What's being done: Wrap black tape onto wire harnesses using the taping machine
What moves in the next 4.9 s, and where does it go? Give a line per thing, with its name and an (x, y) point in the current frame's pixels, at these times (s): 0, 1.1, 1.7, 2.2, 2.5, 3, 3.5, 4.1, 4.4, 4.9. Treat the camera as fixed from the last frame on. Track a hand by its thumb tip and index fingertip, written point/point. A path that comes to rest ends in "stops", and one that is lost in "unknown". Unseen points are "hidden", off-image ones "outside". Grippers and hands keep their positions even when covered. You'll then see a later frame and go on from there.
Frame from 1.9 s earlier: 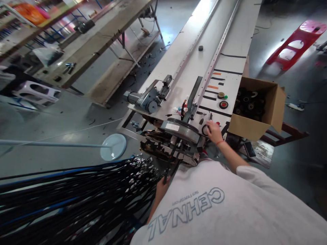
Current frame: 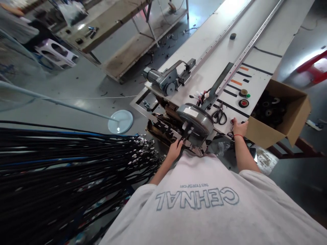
black wire harness with connectors: (184, 136) (178, 146) (182, 138) (178, 145) (175, 148) (177, 143) (177, 142) (181, 139) (182, 135) (178, 140)
left hand: (182, 140)/(182, 145) (177, 153)/(176, 157) (184, 140)/(184, 141) (179, 152)/(179, 152) (172, 158)/(170, 161) (176, 149)/(175, 153) (175, 148)/(176, 150) (179, 143)/(178, 142) (184, 138)/(183, 137) unknown

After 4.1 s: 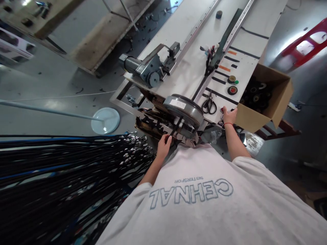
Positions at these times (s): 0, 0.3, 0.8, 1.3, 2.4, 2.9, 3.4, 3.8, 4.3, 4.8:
black wire harness with connectors: (172, 133) (173, 129) (170, 134) (166, 139) (174, 133) (175, 124) (179, 126) (168, 116) (166, 115) (177, 117)
black scissors: (209, 103) (209, 103) (209, 103) (209, 103) (209, 103) (209, 103) (209, 103) (211, 112) (177, 129) (209, 110)
left hand: (170, 137)/(170, 136) (175, 131)/(175, 131) unknown

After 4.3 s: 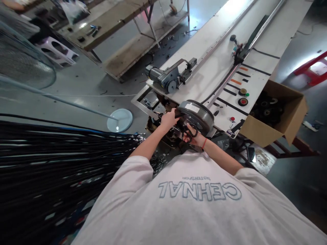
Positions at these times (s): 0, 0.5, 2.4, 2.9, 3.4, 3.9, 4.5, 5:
black wire harness with connectors: (177, 119) (188, 121) (179, 143) (178, 128) (179, 127) (180, 128) (181, 126) (183, 130)
black scissors: (188, 131) (219, 117) stops
left hand: (180, 117)/(175, 110) (187, 121)/(190, 119) (178, 158)/(174, 160) (177, 128)/(178, 136) (177, 126)/(179, 134) (178, 127)/(179, 134) (178, 127)/(180, 133) (183, 130)/(183, 137)
right hand: (187, 122)/(184, 136) (217, 118)/(221, 124) (236, 102)/(244, 99) (201, 124)/(198, 121) (187, 128)/(186, 125) (187, 130)/(186, 127) (187, 129)/(187, 127) (183, 126)/(180, 123)

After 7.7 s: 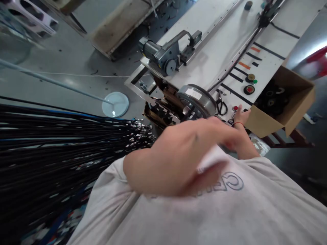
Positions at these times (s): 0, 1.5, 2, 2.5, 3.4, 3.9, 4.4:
black wire harness with connectors: (220, 82) (182, 126) (184, 120) (177, 131) (182, 123) (178, 128) (176, 131)

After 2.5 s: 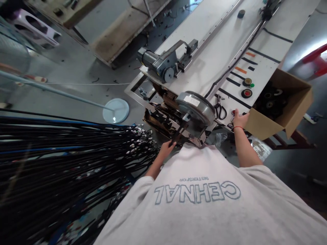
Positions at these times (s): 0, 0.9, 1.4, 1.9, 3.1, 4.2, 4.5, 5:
black wire harness with connectors: (177, 135) (182, 127) (178, 132) (176, 135) (185, 126) (188, 125) (187, 131) (186, 133)
left hand: (176, 143)/(175, 147) (185, 128)/(183, 131) (176, 138)/(174, 143) (172, 144)/(169, 151) (186, 127)/(184, 129) (190, 128)/(189, 126) (187, 134)/(185, 135) (183, 131)/(184, 141)

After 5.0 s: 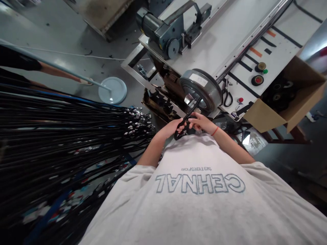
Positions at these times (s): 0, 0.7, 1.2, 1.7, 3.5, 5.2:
black wire harness with connectors: (186, 119) (187, 118) (189, 116) (198, 116) hidden (225, 75)
left hand: (184, 116)/(185, 126) (185, 114)/(184, 125) (188, 117)/(183, 123) (200, 118)/(192, 131) unknown
right hand: (188, 119)/(189, 118) (187, 119)/(185, 116) (188, 123)/(187, 123) (197, 124)/(197, 127) (221, 112)/(218, 107) (278, 96)/(271, 102)

